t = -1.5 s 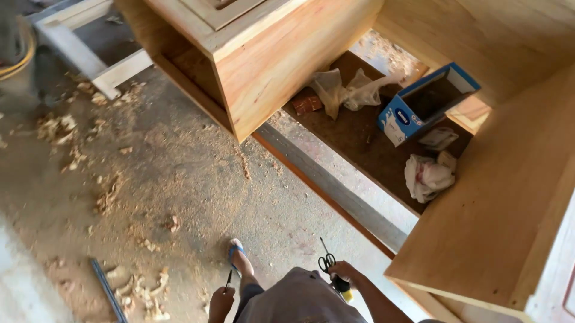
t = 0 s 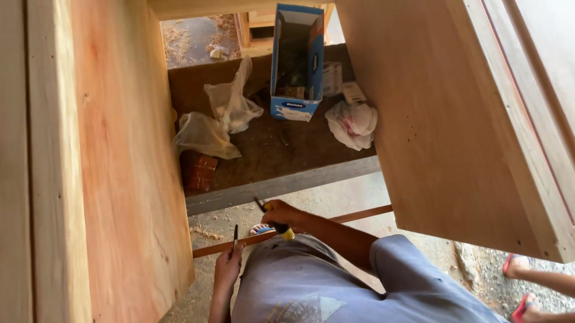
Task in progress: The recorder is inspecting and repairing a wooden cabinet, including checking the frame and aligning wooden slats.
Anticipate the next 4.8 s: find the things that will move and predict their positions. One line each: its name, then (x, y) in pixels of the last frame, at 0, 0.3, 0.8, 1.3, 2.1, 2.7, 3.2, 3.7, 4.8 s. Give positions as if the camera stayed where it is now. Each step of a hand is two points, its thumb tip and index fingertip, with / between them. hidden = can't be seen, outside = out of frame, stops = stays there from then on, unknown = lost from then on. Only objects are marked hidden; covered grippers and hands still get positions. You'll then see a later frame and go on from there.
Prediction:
black pen: (235, 237) (231, 234) (243, 233) (253, 214) (258, 212) (262, 209) (286, 185) (323, 154) (307, 126)
yellow and black screwdriver: (278, 223) (279, 219) (297, 168) (275, 136) (288, 146) stops
black-handled scissors: (266, 209) (269, 203) (279, 171) (278, 154) stops
clear plastic bag of white parts: (233, 101) (233, 101) (233, 101) (233, 101) (224, 72) (238, 83) (247, 100) stops
left hand: (242, 245)/(244, 253) (239, 241)/(243, 241) (251, 235)/(253, 241) (259, 218)/(262, 226) (265, 215)/(266, 219) (270, 212)/(270, 218) (285, 194)/(287, 196) (272, 207)/(264, 199) (323, 240)/(322, 246)
right hand: (261, 223)/(264, 217) (265, 217)/(267, 212) (293, 172)/(283, 160) (280, 149)/(271, 129) (232, 81)/(236, 89) (263, 98)/(267, 103) (293, 180)/(282, 157) (331, 165)/(332, 160) (344, 270)/(340, 257)

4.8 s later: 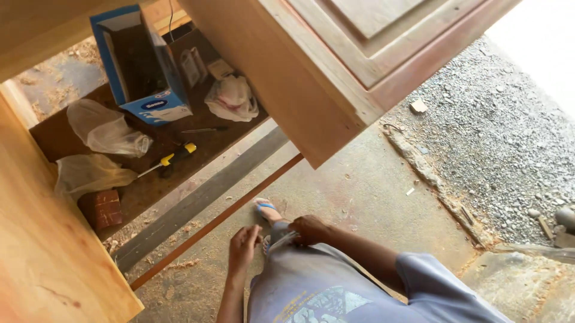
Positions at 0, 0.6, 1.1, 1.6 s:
panelled wooden cabinet door: (377, 18) (377, 18) (377, 18) outside
left hand: (254, 226)/(259, 232) (442, 107)/(419, 86) (420, 73)/(388, 65) (422, 85)/(391, 64)
right hand: (293, 241)/(288, 231) (457, 161)/(452, 143) (475, 79)/(481, 20) (446, 86)/(435, 16)

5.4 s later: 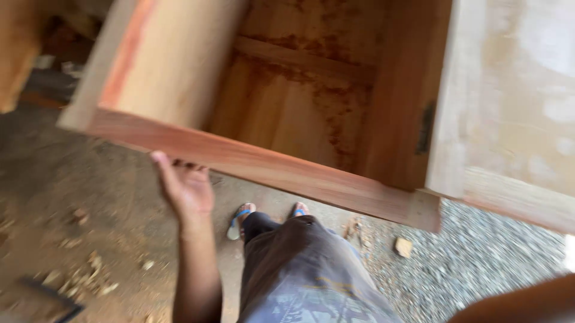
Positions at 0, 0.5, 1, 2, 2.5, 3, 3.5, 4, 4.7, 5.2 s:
left hand: (156, 159)/(172, 141) (135, 177)/(156, 150) (107, 175)/(123, 151) (144, 148)/(173, 155) (139, 145)/(195, 108) (118, 218)/(152, 160) (53, 206)/(97, 160) (52, 198)/(89, 161) (75, 210)/(101, 208) (112, 257)/(123, 256)

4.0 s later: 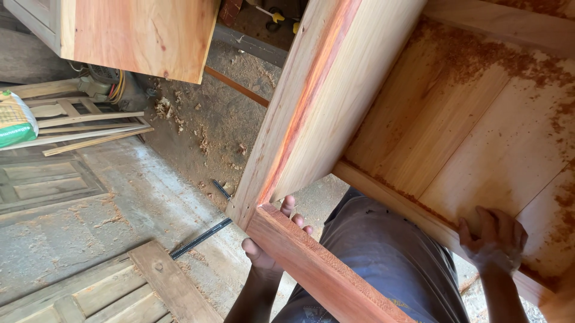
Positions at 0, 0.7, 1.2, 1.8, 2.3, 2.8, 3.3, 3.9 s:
left hand: (242, 248)/(269, 205) (255, 233)/(274, 232) (282, 295)/(290, 291) (299, 275)/(303, 269) (263, 253)/(269, 254) (263, 217)/(269, 221) (242, 214)/(244, 212) (223, 186)/(229, 190)
right hand: (464, 222)/(480, 216) (479, 227)/(493, 218) (402, 242)/(409, 234) (356, 252)/(366, 246) (365, 232)/(376, 232) (325, 147)/(336, 144) (272, 132)/(281, 129) (264, 142)/(274, 140)

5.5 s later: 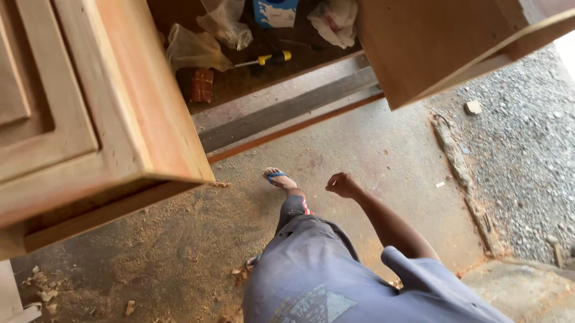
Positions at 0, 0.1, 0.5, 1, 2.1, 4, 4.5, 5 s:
clear plastic bag of white parts: (226, 23) (226, 23) (226, 23) (213, 25) (210, 42) hidden hidden hidden
right hand: (326, 188)/(329, 186) (325, 170)/(328, 170) (272, 51)/(272, 47) (226, 22)/(223, 22) (249, 59)/(247, 53) unknown

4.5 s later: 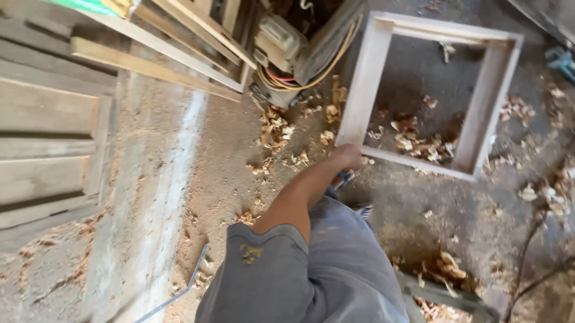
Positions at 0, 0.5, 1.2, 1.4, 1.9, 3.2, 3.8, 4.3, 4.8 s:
left hand: (360, 162)/(354, 161) (334, 191)/(328, 185) (295, 195)/(291, 194) (293, 190)/(288, 190) (247, 223)/(243, 231) (378, 223)/(369, 223) (486, 209)/(475, 206) (519, 196)/(507, 189) (560, 164)/(545, 163)

